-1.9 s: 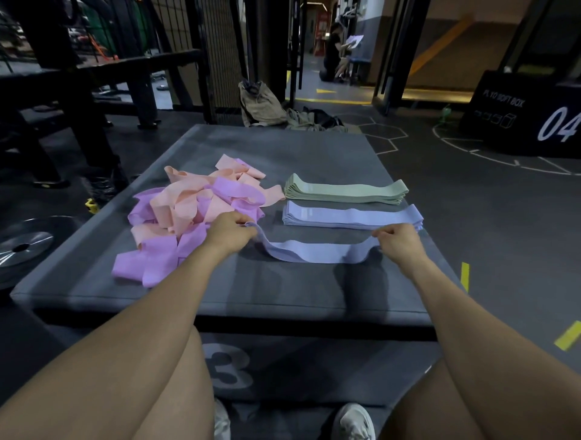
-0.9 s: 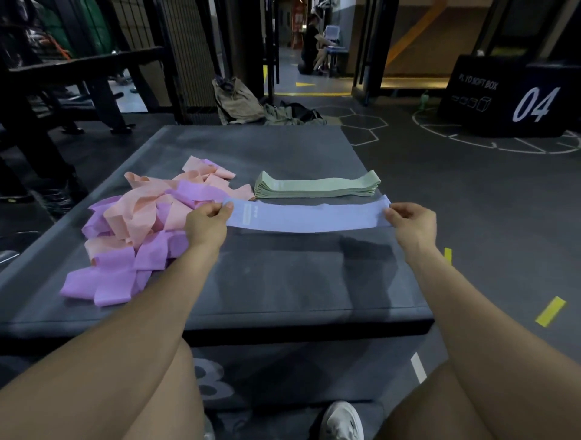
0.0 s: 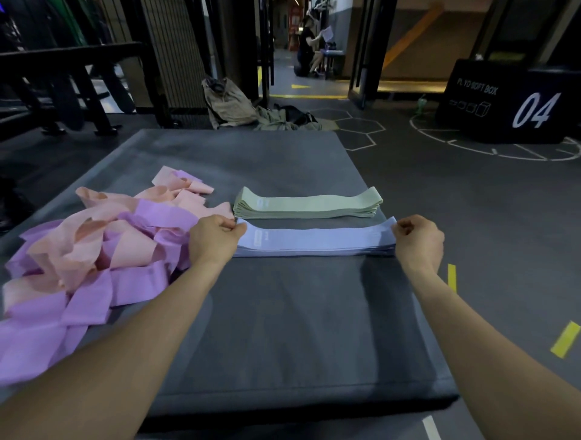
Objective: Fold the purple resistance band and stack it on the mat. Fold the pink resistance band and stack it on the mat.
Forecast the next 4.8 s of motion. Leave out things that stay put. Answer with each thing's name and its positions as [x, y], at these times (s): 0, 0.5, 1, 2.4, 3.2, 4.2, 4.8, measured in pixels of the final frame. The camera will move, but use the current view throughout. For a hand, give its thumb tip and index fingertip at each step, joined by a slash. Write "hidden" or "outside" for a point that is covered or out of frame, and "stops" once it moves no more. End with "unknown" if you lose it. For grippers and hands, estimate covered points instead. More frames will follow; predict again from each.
blue resistance band: [318, 239] [307, 239] [306, 238] [318, 240] [293, 248] stops
purple resistance band: [165, 218] [165, 218] [165, 218] [165, 218] [165, 218] [165, 218] [157, 196]
left hand: [242, 221]/[235, 224] [225, 222]/[229, 224] [237, 225]/[233, 229] [293, 233]/[294, 221] [277, 236]/[278, 221] [99, 245]/[99, 228] [148, 227]/[130, 192]
right hand: [402, 224]/[400, 226] [295, 241]/[298, 223] [277, 252]/[279, 228] [359, 235]/[361, 231] [328, 232]/[330, 224] [168, 230]/[184, 222] [151, 197]/[141, 194]

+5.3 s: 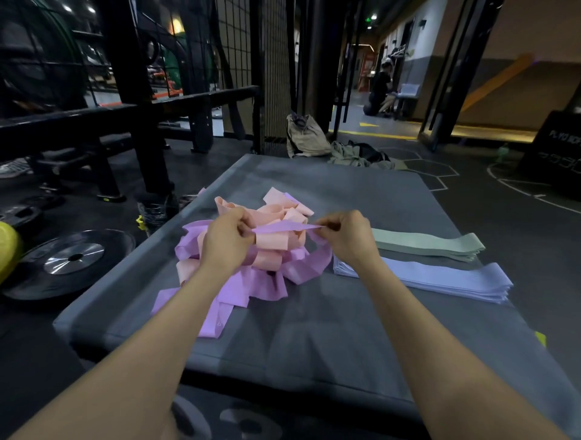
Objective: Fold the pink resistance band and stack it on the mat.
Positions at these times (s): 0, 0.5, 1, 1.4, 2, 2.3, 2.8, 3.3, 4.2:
purple resistance band: [286, 228] [276, 174] [292, 153] [277, 211] [252, 245] [239, 252] [219, 223] [187, 223] [287, 192]
left hand: [243, 237]/[252, 231] [247, 178]/[245, 170] [266, 139]/[269, 157] [260, 168]/[269, 179] [227, 209]/[235, 215] [205, 225]/[219, 232] [184, 187]/[197, 191] [133, 165]/[142, 158] [228, 134]/[239, 134]
right hand: [322, 230]/[313, 229] [320, 188]/[327, 208] [347, 140]/[352, 160] [363, 224]/[358, 235] [332, 275]/[329, 272] [313, 272]/[299, 262] [251, 220]/[276, 224] [280, 209]/[286, 219] [337, 203]/[347, 195]

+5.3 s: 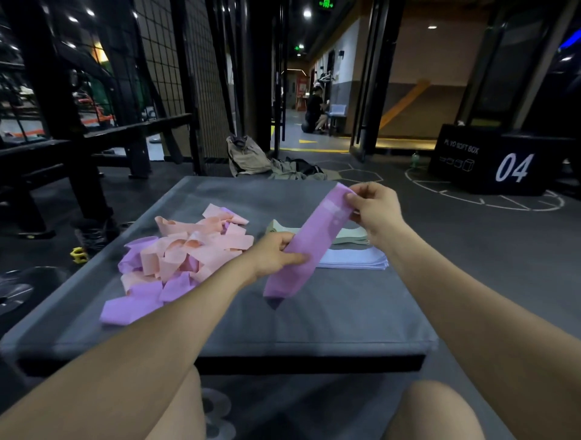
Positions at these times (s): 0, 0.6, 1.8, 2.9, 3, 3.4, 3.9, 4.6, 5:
purple resistance band: [311, 240] [321, 257] [324, 290] [336, 290] stops
purple resistance band: [177, 287] [177, 287] [177, 287] [177, 287] [177, 287] [176, 288] [174, 277] [175, 239] [192, 224]
left hand: [313, 257]/[302, 255] [284, 288]/[272, 285] [256, 282]/[256, 277] [211, 272]/[212, 262] [190, 275]/[192, 267] [150, 302]/[149, 292] [152, 293]/[151, 283] [171, 212]/[166, 199] [175, 194]/[178, 189]
right hand: [346, 198]/[347, 195] [382, 229]/[382, 226] [393, 281]/[393, 284] [282, 270]/[284, 265] [257, 272]/[259, 268] [190, 300]/[191, 293] [188, 268]/[191, 279] [186, 177]/[177, 185] [207, 159]/[193, 165]

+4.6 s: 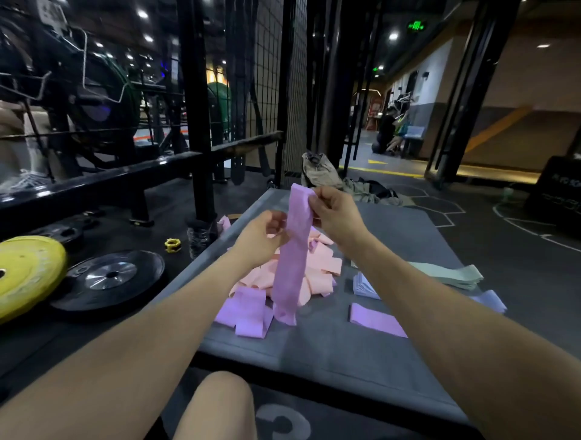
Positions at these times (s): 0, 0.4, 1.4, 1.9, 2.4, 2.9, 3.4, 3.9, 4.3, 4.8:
purple resistance band: [292, 256] [319, 245] [377, 272] [434, 291] [442, 323] [442, 320] [461, 334] [454, 338] stops
left hand: [291, 230]/[286, 216] [302, 214]/[304, 210] [358, 189]/[363, 193] [377, 300]/[369, 301] [343, 337]/[328, 334] [341, 308]/[342, 298] [354, 298]/[354, 290] [353, 307]/[352, 301] [353, 307]/[349, 300] [413, 339]/[411, 309]
right hand: [311, 199]/[305, 206] [336, 185]/[326, 190] [367, 190]/[365, 194] [458, 218]/[452, 221] [505, 276]/[499, 275] [518, 313]/[509, 308] [534, 347]/[526, 343] [525, 352]/[518, 350] [522, 351]/[521, 351] [448, 352]/[445, 323]

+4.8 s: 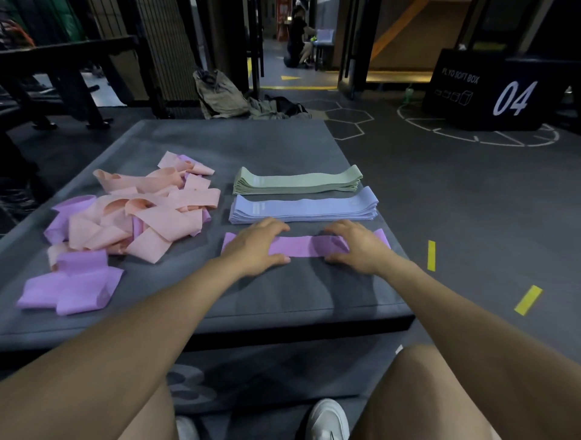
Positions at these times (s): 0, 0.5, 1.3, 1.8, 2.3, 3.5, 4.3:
purple resistance band: [306, 246] [306, 243] [276, 264] stops
purple resistance band: [73, 285] [73, 285] [80, 281] [61, 285] [90, 247] [130, 294] [171, 234]
left hand: [289, 256]/[288, 225] [289, 250]/[290, 228] [83, 288]/[89, 267] [59, 306]/[62, 295] [88, 266]/[86, 249] [138, 241]/[122, 194] [47, 193]/[51, 191]
right hand: [324, 258]/[322, 230] [328, 248]/[327, 231] [127, 285]/[136, 266] [95, 297]/[99, 301] [123, 221]/[126, 227] [202, 194]/[207, 192] [295, 210]/[288, 216]

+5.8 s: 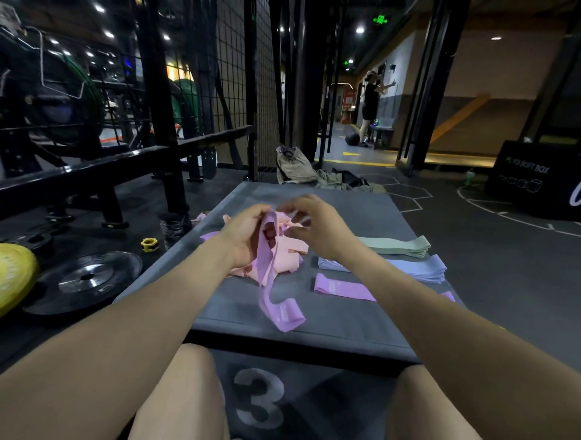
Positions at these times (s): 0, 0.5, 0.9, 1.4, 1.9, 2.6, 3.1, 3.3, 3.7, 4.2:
purple resistance band: [270, 277] [286, 269] [319, 257] [366, 261] [372, 273] [382, 283] [381, 294] stops
left hand: [273, 210]/[283, 221] [288, 181]/[300, 206] [338, 228]/[331, 218] [359, 269]/[364, 262] [326, 281]/[315, 287] [321, 263]/[318, 267] [327, 276]/[320, 278] [327, 280]/[321, 280] [357, 281]/[351, 264] [363, 296]/[364, 279]
right hand: [286, 232]/[277, 211] [300, 206]/[304, 208] [330, 185]/[348, 193] [377, 185]/[396, 196] [429, 244]/[437, 253] [449, 279]/[457, 289] [450, 291]/[458, 298] [451, 295]/[458, 298] [406, 293]/[409, 275] [395, 303]/[393, 284]

